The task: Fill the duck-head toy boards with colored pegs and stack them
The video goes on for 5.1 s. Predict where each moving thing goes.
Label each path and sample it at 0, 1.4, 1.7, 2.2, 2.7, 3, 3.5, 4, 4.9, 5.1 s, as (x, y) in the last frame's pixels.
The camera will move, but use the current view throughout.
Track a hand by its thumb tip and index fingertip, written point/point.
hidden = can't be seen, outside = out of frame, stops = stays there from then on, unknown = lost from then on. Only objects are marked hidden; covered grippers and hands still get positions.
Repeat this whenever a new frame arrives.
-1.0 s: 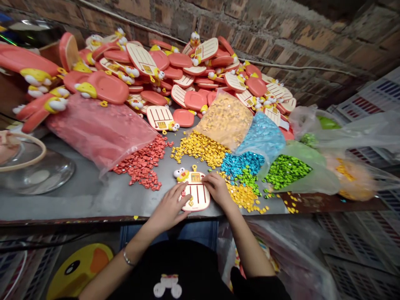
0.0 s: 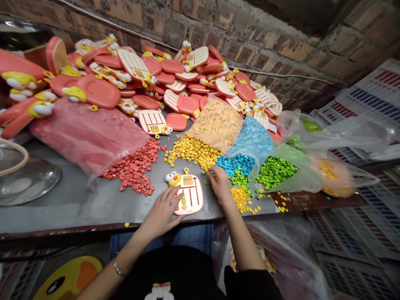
small blue peg: hidden hidden hidden (209, 172) (196, 188) (190, 192) (191, 209) stops
small blue peg: hidden hidden hidden hidden hidden hidden hidden (208, 176) (196, 180) (196, 181)
left hand: (180, 212)/(185, 194) (180, 213)/(186, 193) (179, 213)/(185, 199) (183, 208)/(185, 194) (189, 212)/(186, 190) (189, 213)/(186, 189) (189, 213)/(189, 194) (188, 216)/(192, 205) (188, 214)/(188, 194) (189, 214)/(188, 194)
right hand: (207, 173)/(205, 173) (218, 171)/(213, 170) (213, 172)/(210, 172) (210, 174)/(210, 173) (195, 187)/(194, 190) (191, 191)/(188, 182) (221, 176)/(216, 175) (209, 178)/(207, 179) (196, 181)/(192, 180) (198, 185)/(193, 178)

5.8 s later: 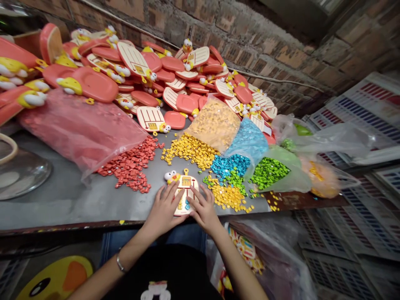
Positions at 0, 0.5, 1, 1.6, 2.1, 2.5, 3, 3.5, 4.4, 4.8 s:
small blue peg: hidden hidden (194, 179) (188, 197) stops
small blue peg: hidden hidden hidden hidden hidden (195, 178) (190, 190) (194, 187) (188, 193) (187, 192)
left hand: (186, 211)/(185, 190) (185, 213)/(189, 200) (186, 214)/(189, 200) (187, 212)/(186, 191) stops
right hand: (191, 208)/(188, 197) (220, 176)/(217, 176) (194, 182)/(191, 183) (191, 196)/(189, 192) (223, 179)/(218, 180) (196, 180)/(194, 182) (190, 189)/(189, 191) (194, 191)/(193, 186) (191, 192)/(188, 189) (249, 191)/(246, 187)

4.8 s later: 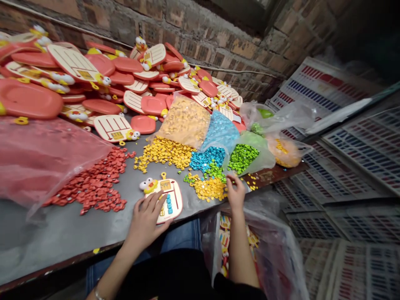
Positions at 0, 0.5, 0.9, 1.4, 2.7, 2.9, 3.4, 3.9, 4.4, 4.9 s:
small green peg: hidden (221, 173) (188, 177) (175, 177) (172, 187) (174, 187) (178, 207) stops
small green peg: hidden hidden hidden hidden hidden (173, 182) (177, 202) stops
small green peg: hidden hidden hidden hidden hidden hidden (182, 176) (171, 182) (174, 191) (174, 191)
right hand: (227, 179)/(225, 176) (220, 175)/(217, 171) (189, 177)/(189, 174) (174, 178)/(173, 176) (172, 182)/(169, 185) (175, 180)/(171, 183) (183, 180)/(177, 181) (172, 183)/(169, 185) (187, 175)/(185, 176) (176, 179)/(171, 178)

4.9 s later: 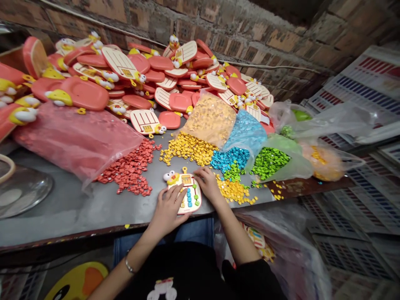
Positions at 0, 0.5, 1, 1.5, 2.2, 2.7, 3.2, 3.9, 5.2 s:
small green peg: (194, 175) (195, 187) (195, 188) (195, 188) (195, 188) (195, 188) (195, 188) (195, 188) hidden
small yellow peg: hidden hidden hidden (231, 188) (204, 188) (202, 184) (194, 175) hidden hidden
left hand: (188, 209)/(188, 191) (188, 209)/(188, 190) (187, 209)/(189, 190) (188, 209)/(188, 190) (189, 209)/(188, 190) (189, 209)/(188, 190) (190, 211)/(188, 190) (192, 212)/(188, 189) (189, 224)/(186, 197)
right hand: (197, 176)/(193, 173) (200, 185)/(194, 185) (233, 185)/(230, 184) (224, 186)/(223, 187) (207, 190)/(203, 190) (203, 185)/(200, 186) (193, 177)/(193, 179) (193, 178)/(194, 174) unknown

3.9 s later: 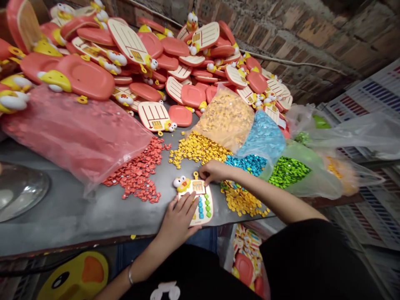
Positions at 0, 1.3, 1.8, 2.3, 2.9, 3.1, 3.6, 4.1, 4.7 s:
duck-head toy board: (154, 116) (154, 116) (154, 116) (154, 116) (154, 116) (154, 117) (193, 165) (191, 198) (192, 198)
left hand: (203, 224)/(200, 199) (201, 238)/(201, 212) (195, 226)/(202, 207) (196, 225)/(201, 208) (196, 224)/(199, 208) (197, 223)/(199, 207) (196, 225)/(198, 213) (199, 222)/(196, 202) (189, 216)/(188, 198)

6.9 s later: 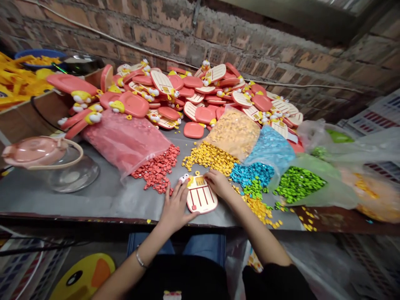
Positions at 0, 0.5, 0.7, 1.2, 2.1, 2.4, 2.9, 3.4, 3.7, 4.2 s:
small red peg: (205, 177) (208, 185) (198, 190) (194, 205) stops
small red peg: hidden hidden hidden hidden hidden (210, 179) (209, 181) (193, 190) (192, 191) (194, 201)
left hand: (198, 210)/(191, 184) (199, 214)/(193, 185) (199, 214)/(193, 186) (199, 216)/(193, 187) (199, 214)/(193, 187) (199, 213)/(193, 186) (198, 213)/(193, 185) (198, 214)/(194, 186) (199, 215)/(194, 187) (198, 213)/(195, 195)
right hand: (206, 178)/(203, 180) (211, 190)/(208, 189) (199, 192)/(198, 191) (187, 162)/(186, 161) (191, 157)/(192, 155) (211, 178)/(210, 180) (209, 182)/(208, 180) (196, 193)/(196, 191) (192, 193)/(191, 191) (216, 188)/(215, 184)

